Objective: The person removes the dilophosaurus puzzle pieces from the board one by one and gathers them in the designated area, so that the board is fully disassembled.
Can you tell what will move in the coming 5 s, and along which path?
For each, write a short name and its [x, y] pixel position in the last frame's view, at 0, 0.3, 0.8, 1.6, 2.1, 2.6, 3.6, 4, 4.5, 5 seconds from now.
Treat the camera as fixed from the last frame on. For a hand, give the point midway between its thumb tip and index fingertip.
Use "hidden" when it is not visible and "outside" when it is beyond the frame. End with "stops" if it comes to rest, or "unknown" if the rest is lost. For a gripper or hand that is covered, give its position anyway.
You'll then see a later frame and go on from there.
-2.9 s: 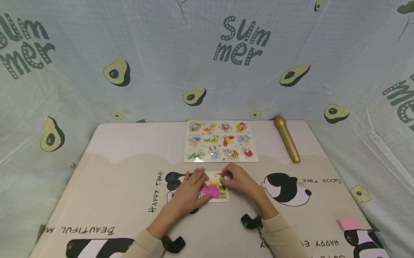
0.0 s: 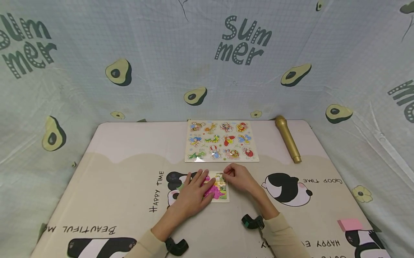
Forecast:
green and cream corner puzzle piece: [222, 177] [222, 177] [222, 177] [222, 177] [222, 177] [222, 177] [225, 170] [232, 167] [248, 163] [263, 164]
left hand: [212, 186] [213, 188] [216, 192] [217, 192] [217, 193] [216, 193] [218, 194] [218, 194] [218, 193] [215, 191]
right hand: [221, 175] [220, 174] [220, 175] [220, 173] [220, 174] [217, 175] [223, 168] [232, 165] [248, 160] [264, 162]

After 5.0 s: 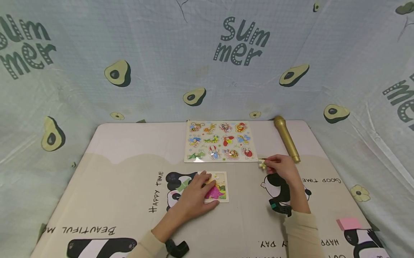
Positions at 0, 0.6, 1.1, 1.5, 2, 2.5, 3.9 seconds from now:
green and cream corner puzzle piece: [263, 164] [274, 168] stops
right hand: [263, 161] [273, 166] [274, 167] [274, 167] [271, 159] [253, 158] [215, 178]

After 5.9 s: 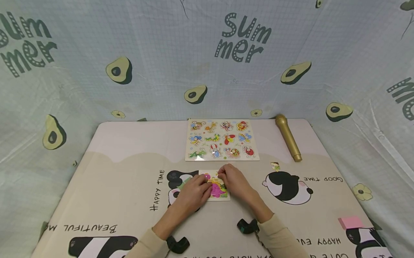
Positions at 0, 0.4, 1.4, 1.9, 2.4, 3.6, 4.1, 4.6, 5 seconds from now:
cream puzzle piece with pink tab: [214, 175] [214, 175] [213, 174] [221, 169] [232, 165] [260, 166] stops
right hand: [216, 175] [213, 174] [215, 173] [224, 167] [234, 163] [263, 163] [264, 166] [263, 168] [261, 164]

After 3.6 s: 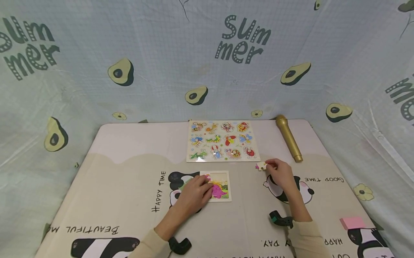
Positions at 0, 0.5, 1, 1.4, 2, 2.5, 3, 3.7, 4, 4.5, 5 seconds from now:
right hand: [264, 164] [264, 167] [263, 168] [262, 164] [245, 161] [223, 164] [212, 173] [206, 181] stops

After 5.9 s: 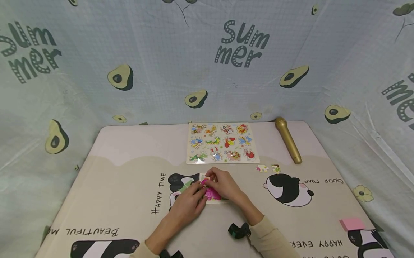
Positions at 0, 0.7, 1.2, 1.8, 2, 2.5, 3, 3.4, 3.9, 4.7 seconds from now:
pink dinosaur head puzzle piece: [205, 179] [212, 178] [224, 173] [242, 171] [247, 171] [251, 170] [251, 171] [250, 170] [250, 170] hidden
right hand: [203, 180] [208, 174] [224, 170] [242, 168] [247, 169] [251, 168] [248, 173] [247, 172] [247, 172] [236, 172]

